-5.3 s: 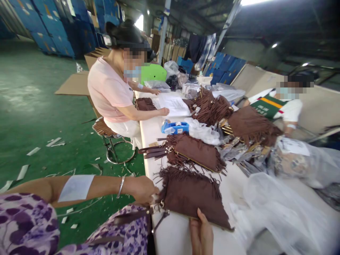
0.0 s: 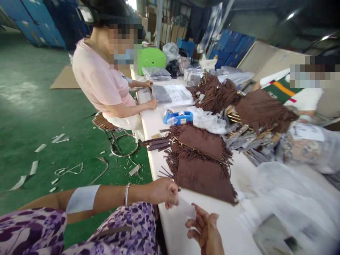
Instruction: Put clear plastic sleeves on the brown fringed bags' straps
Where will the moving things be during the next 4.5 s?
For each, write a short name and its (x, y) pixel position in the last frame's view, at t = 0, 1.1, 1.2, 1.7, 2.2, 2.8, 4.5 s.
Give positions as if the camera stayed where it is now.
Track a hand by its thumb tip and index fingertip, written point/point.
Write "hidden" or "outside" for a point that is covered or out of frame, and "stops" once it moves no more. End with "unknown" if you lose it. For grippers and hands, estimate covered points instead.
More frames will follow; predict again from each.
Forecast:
brown fringed bag with strap: (205, 179) (205, 179) (205, 179) (204, 178) (202, 178) (203, 180) (196, 186)
small clear plastic sleeve: (183, 205) (147, 204) (149, 201) (149, 195) (150, 194) (152, 193) (155, 199)
left hand: (184, 207)/(176, 203) (146, 208)/(150, 201) (149, 206)/(151, 202) (153, 191)/(153, 195) stops
right hand: (212, 210)/(194, 206) (157, 202)/(157, 216) (155, 201)/(155, 215) (171, 185)/(174, 194) (170, 188)/(172, 195) (169, 190)/(173, 194) (166, 194)/(163, 201)

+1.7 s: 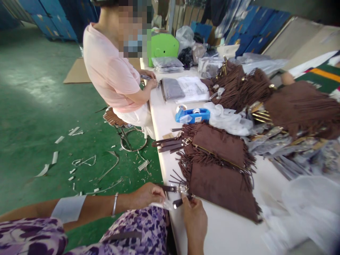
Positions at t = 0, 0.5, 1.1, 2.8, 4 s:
brown fringed bag with strap: (223, 189) (222, 190) (223, 192) (215, 199) (212, 200)
small clear plastic sleeve: (161, 205) (162, 203) (165, 202) (168, 209) (167, 209)
right hand: (185, 194)/(189, 204) (186, 200)/(187, 205) (185, 202)/(187, 205) (181, 207)/(177, 212) (179, 206)/(171, 212)

